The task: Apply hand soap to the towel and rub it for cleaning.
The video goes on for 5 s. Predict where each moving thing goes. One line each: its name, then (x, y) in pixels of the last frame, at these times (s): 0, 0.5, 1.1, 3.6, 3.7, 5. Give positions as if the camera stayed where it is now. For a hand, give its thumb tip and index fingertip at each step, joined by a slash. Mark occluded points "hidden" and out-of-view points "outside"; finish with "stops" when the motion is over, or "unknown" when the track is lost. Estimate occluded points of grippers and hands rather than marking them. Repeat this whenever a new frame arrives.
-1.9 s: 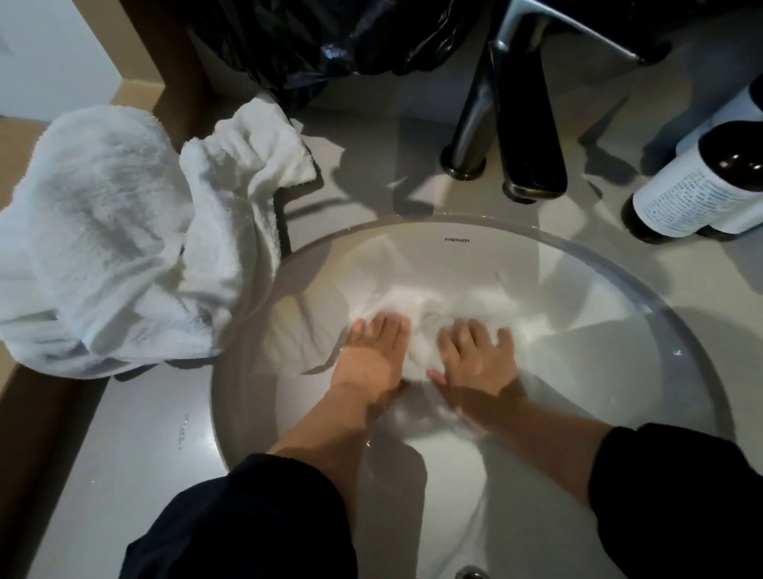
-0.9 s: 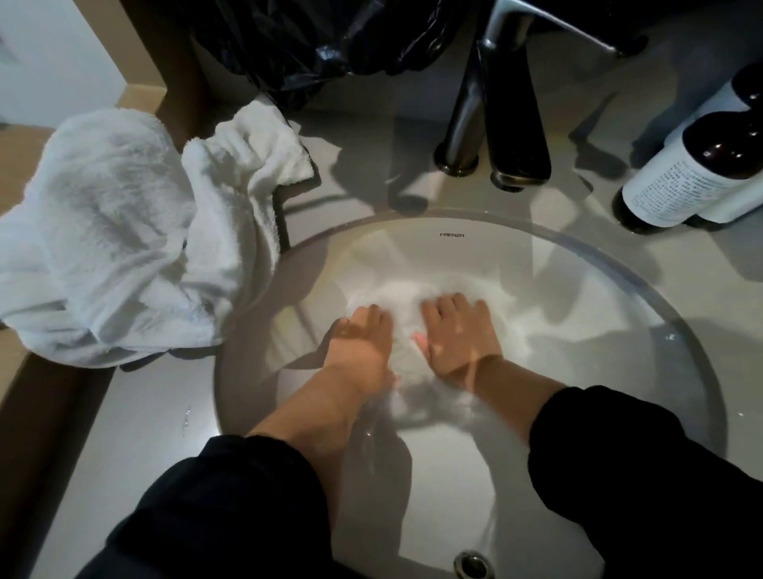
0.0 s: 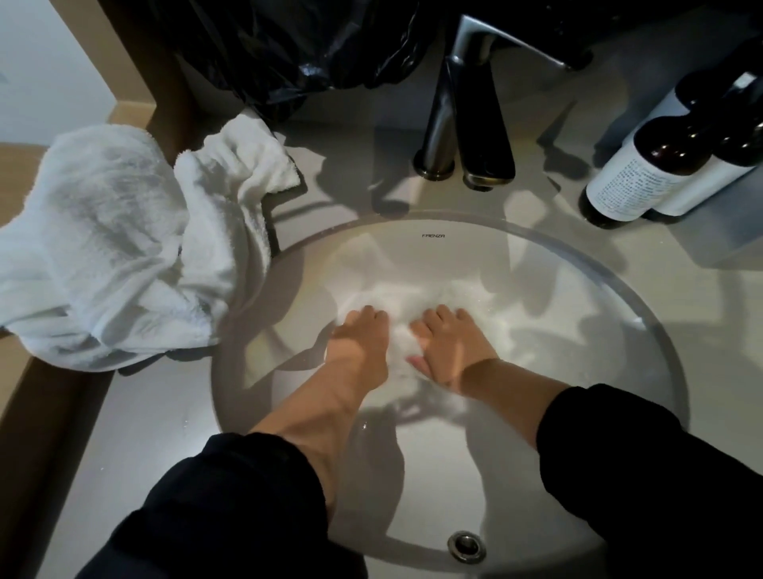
wet white towel: (405, 334) (463, 344) (543, 321) hidden (426, 380) (443, 363)
left hand: (370, 355)/(380, 324) (476, 364)/(449, 269) (526, 351)/(520, 299) unknown
right hand: (405, 350)/(416, 324) (519, 315)/(500, 288) (641, 220)/(608, 204) unknown

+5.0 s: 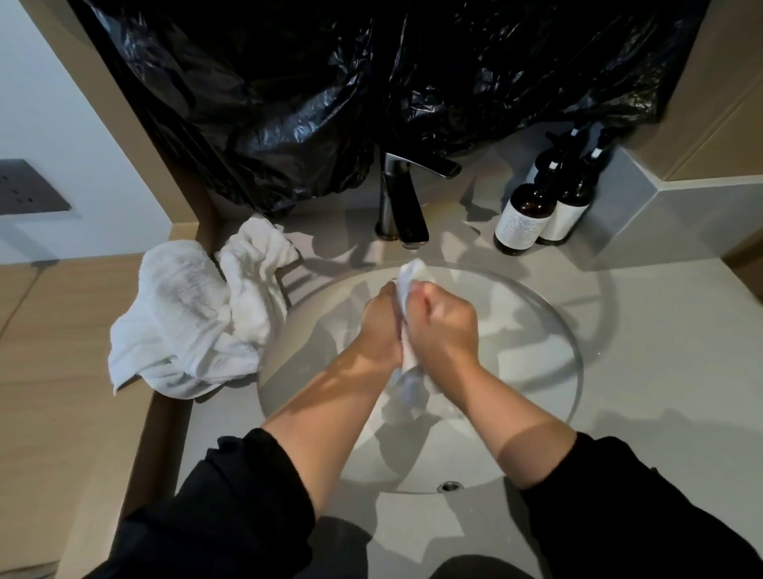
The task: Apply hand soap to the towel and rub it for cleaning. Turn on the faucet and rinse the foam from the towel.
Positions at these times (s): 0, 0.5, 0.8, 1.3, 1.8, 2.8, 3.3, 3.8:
wet white towel: (409, 358) (420, 371) (435, 354) (430, 341) (424, 354) (407, 300) (415, 347) (416, 349)
left hand: (402, 283)/(419, 301) (423, 317)/(399, 316) (401, 367)/(398, 361) (404, 330)/(423, 337) (408, 290)/(402, 316) (382, 270)/(401, 284) (405, 289)/(419, 293) (396, 277)/(403, 293)
right hand: (419, 282)/(410, 317) (466, 408)/(471, 403) (472, 280)/(441, 327) (468, 269)/(453, 296) (452, 309)/(442, 311) (450, 271)/(451, 291) (449, 270)/(434, 295) (448, 246)/(431, 246)

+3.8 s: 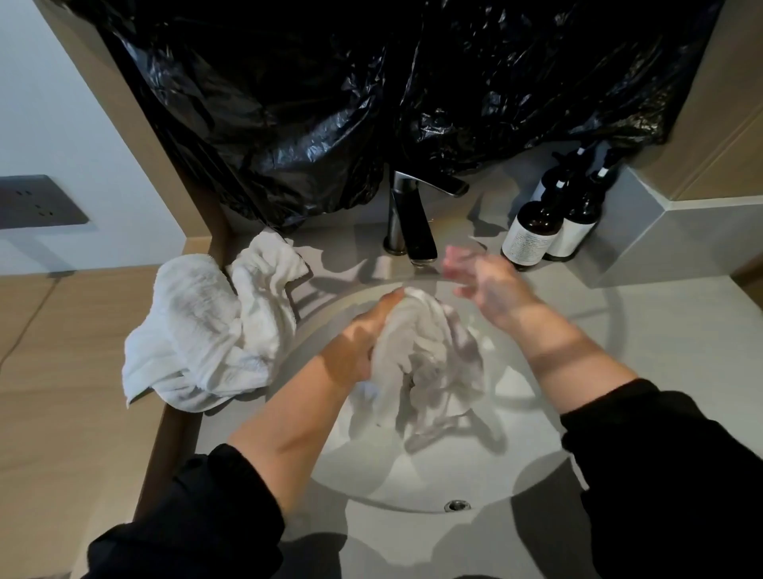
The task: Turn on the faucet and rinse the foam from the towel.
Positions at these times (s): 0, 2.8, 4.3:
wet white towel: (423, 364) (410, 365) (408, 362)
left hand: (404, 292)/(411, 308) (410, 300)/(420, 308) (395, 307)/(408, 315)
right hand: (456, 262)/(439, 262) (428, 304)/(418, 308) (404, 278)/(406, 296)

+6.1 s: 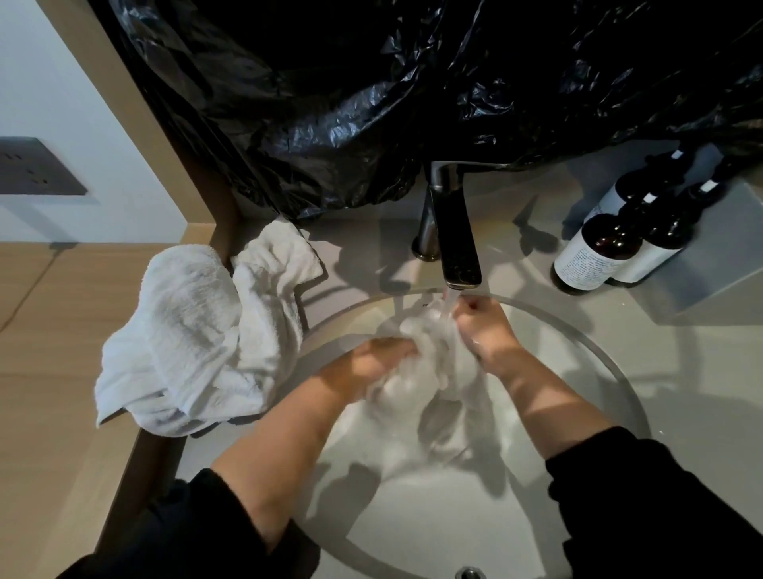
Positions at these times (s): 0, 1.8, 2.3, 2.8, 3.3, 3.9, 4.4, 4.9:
wet white towel: (423, 388) (425, 387) (418, 377) (421, 371) (416, 384) (429, 389) (426, 360) (408, 395)
left hand: (429, 345)/(431, 359) (419, 335)/(408, 327) (413, 310)/(426, 320) (391, 324)/(409, 332) (408, 312)/(428, 333) (460, 363)/(449, 354) (410, 300)/(426, 328) (415, 325)/(427, 335)
right hand: (450, 299)/(449, 320) (435, 301)/(436, 320) (452, 355)/(439, 327) (475, 336)/(468, 323) (434, 308)/(421, 324) (449, 304)/(442, 319) (485, 306)/(460, 314) (428, 303)/(427, 310)

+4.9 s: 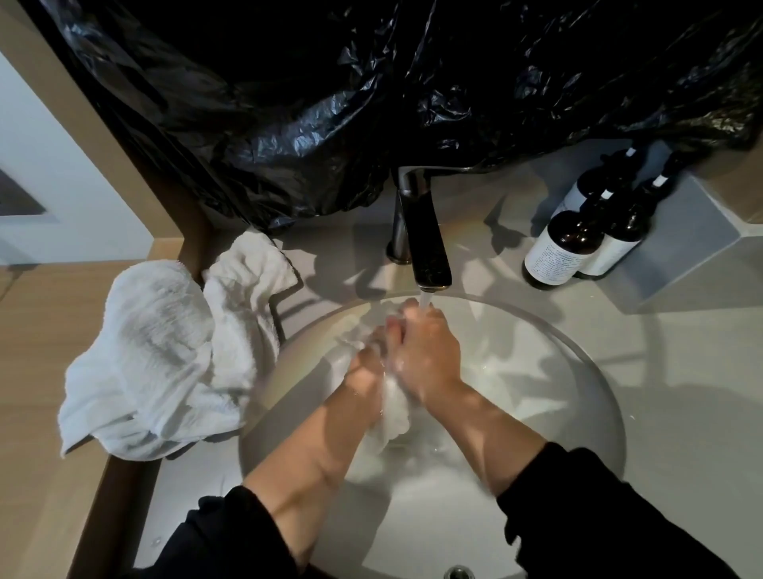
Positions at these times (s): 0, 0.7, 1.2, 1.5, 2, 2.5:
wet white towel: (390, 400) (414, 380) (426, 397) (422, 395) (441, 393) (439, 397)
left hand: (393, 329)/(406, 338) (411, 320)/(417, 338) (421, 393)/(404, 376) (444, 388)/(445, 350) (431, 376)/(433, 330) (443, 350)/(454, 298)
right hand: (404, 306)/(404, 314) (444, 372)/(436, 348) (497, 381)/(513, 382) (435, 411)/(430, 352) (494, 402)/(473, 343) (458, 369)/(463, 331)

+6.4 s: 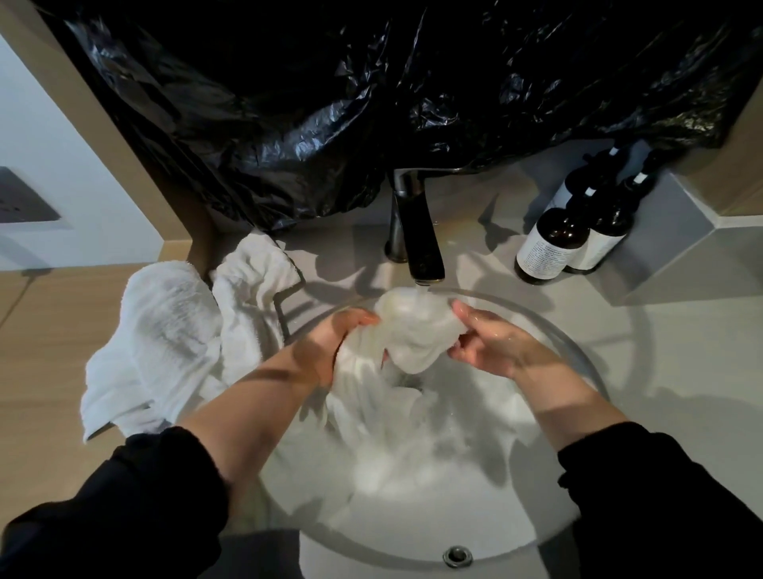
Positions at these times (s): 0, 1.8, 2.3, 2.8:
left hand: (376, 320)/(385, 325) (415, 302)/(414, 307) unknown
right hand: (445, 299)/(430, 310) (429, 312)/(424, 313) unknown

